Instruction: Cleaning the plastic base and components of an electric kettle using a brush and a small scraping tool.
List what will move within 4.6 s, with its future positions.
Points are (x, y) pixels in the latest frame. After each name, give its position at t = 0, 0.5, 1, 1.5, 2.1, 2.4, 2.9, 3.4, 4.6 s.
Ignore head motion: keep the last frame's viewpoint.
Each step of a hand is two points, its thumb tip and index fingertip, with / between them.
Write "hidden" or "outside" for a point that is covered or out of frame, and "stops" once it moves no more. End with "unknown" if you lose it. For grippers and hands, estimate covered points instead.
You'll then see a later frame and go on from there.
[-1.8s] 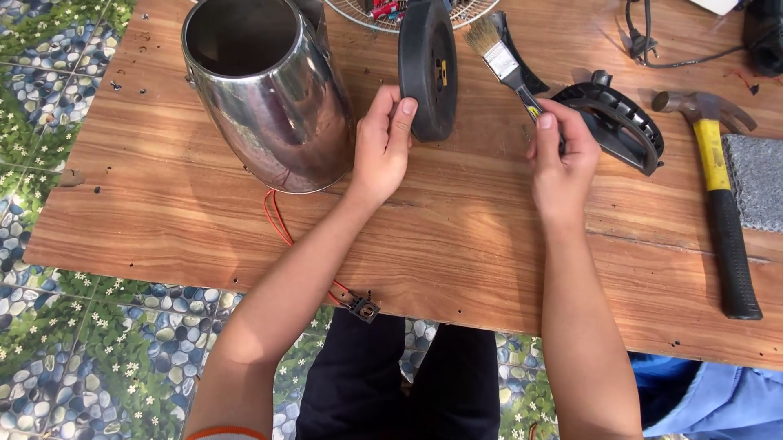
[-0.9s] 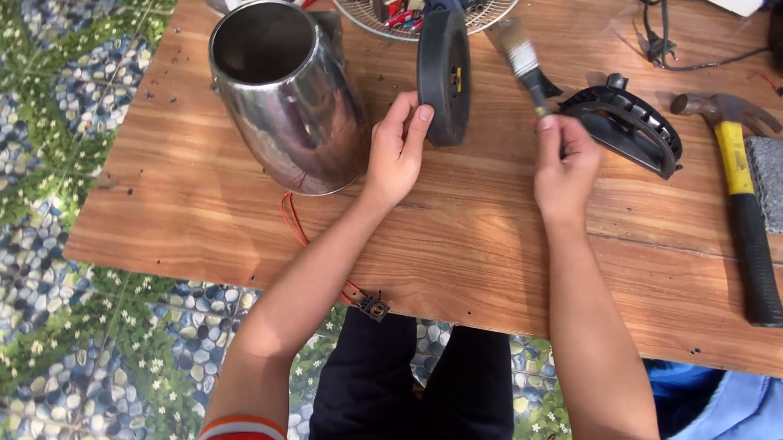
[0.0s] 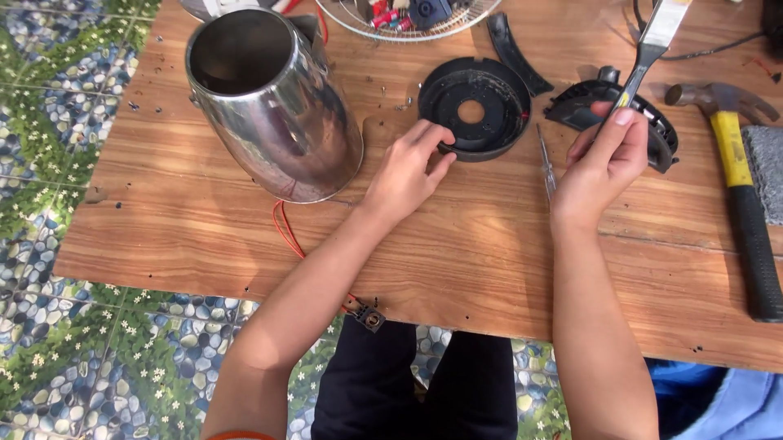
paintbrush with black and grey handle: (647, 55) (602, 49) (460, 131) (649, 64) (724, 100) (581, 115) (518, 107) (472, 165) (480, 155)
black plastic kettle handle: (609, 117) (609, 117) (609, 117) (609, 117) (641, 104) (544, 165) (420, 148) (411, 139) (417, 141)
left hand: (452, 156)/(450, 149) (470, 160)/(470, 144) (477, 178)/(484, 173) (481, 177)/(480, 173) (476, 172)/(472, 174) (458, 156)/(462, 107) (405, 119)/(407, 81) (379, 112)/(392, 92) (387, 114)/(399, 90)
right hand: (628, 114)/(593, 119) (568, 110)/(577, 97) (494, 136)/(486, 141) (617, 108)/(668, 80) (672, 117)/(687, 93) (514, 152)/(506, 134) (544, 136)/(523, 135) (498, 150)/(501, 181) (509, 139)/(508, 178)

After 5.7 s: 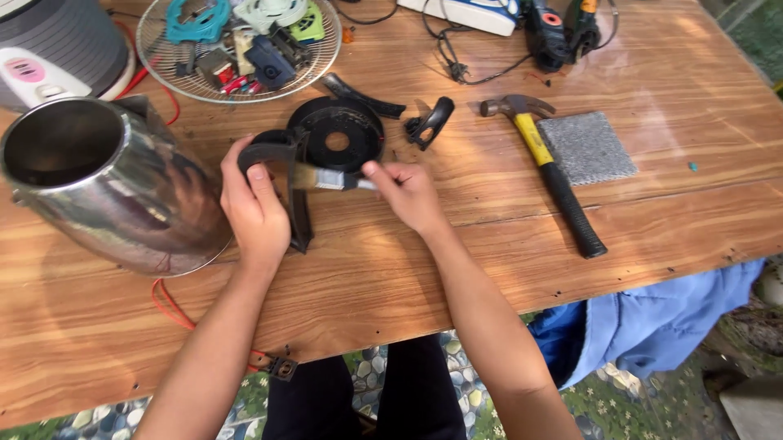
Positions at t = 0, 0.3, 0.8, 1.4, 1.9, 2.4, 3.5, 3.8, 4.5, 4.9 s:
paintbrush with black and grey handle: (347, 181) (365, 154) (360, 160) (364, 161) (360, 169) (349, 193) (347, 208) (348, 202) (343, 207) (349, 198)
black plastic kettle handle: (288, 177) (286, 177) (280, 175) (275, 169) (279, 170) (270, 167) (273, 167) (275, 169) (271, 163) (279, 166)
left hand: (246, 164)/(247, 133) (245, 164)/(245, 134) (245, 168)/(238, 129) (240, 174)/(233, 135) (253, 170)/(246, 157) (245, 174)/(241, 161) (245, 171)/(243, 157) (246, 174)/(248, 157) (240, 172)/(242, 155) (246, 168)/(242, 152)
right hand: (367, 167)/(378, 197) (392, 143)/(389, 181) (382, 150)/(383, 189) (386, 149)/(386, 183) (382, 154)/(382, 185) (369, 176)/(390, 199) (354, 191)/(386, 205) (362, 185)/(386, 200) (354, 192)/(375, 203) (365, 187)/(377, 190)

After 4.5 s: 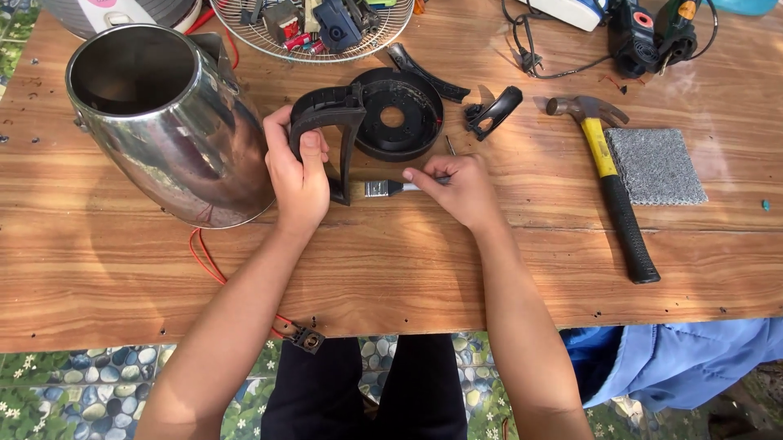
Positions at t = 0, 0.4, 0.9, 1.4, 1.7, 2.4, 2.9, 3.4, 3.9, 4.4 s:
paintbrush with black and grey handle: (393, 187) (399, 178) (405, 164) (405, 159) (436, 133) (433, 125) (411, 136) (400, 160) (396, 173) (411, 174)
black plastic kettle handle: (334, 130) (342, 134) (371, 135) (377, 132) (368, 123) (366, 124) (357, 125) (362, 133) (359, 136) (359, 147)
left hand: (303, 133)/(305, 116) (310, 131)/(306, 113) (338, 140)/(342, 124) (350, 139)/(349, 127) (341, 133)/(336, 120) (353, 139)/(341, 129) (361, 141)/(340, 132) (371, 149)/(349, 137) (370, 153)/(346, 143) (368, 155)/(349, 152)
right hand: (406, 174)/(426, 188) (418, 170)/(430, 175) (442, 141)/(440, 149) (445, 140)/(435, 141) (492, 132)/(476, 123) (481, 129)/(468, 124) (450, 140)/(438, 135) (440, 145)/(429, 150) (430, 151)/(419, 159) (450, 144)/(438, 159)

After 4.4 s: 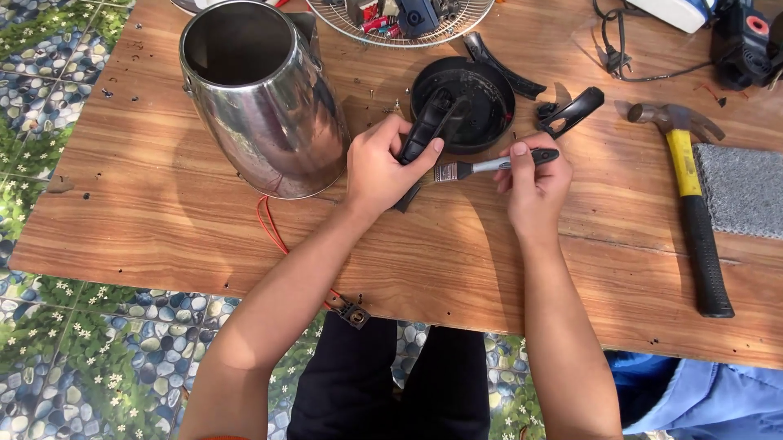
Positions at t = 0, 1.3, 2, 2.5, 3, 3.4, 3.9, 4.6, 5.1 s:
paintbrush with black and grey handle: (475, 167) (488, 133) (478, 135) (457, 176) (477, 139) (500, 139) (519, 138) (549, 122) (493, 145)
black plastic kettle handle: (426, 134) (427, 139) (425, 138) (426, 135) (426, 134) (427, 139) (436, 144) (445, 131) (439, 140)
left hand: (434, 144)/(414, 139) (434, 142)/(414, 140) (433, 141)/(414, 140) (437, 138)/(407, 146) (432, 134)/(409, 136) stops
right hand: (521, 142)/(504, 156) (533, 136)/(523, 126) (513, 134)/(501, 133) (489, 150)/(488, 169) (484, 151)/(477, 139) (534, 146)/(521, 142) (563, 137)/(541, 140) (619, 144)/(586, 140) (547, 138)/(532, 147)

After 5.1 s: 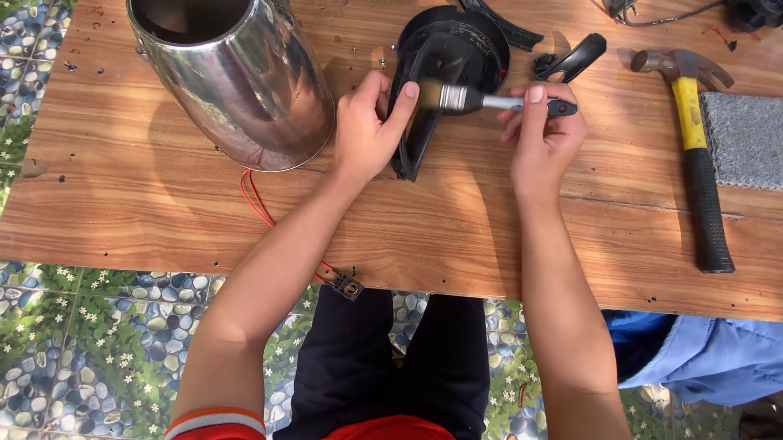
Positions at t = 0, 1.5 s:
paintbrush with black and grey handle: (482, 100) (488, 82)
right hand: (538, 89)/(523, 100) (531, 91)/(520, 83)

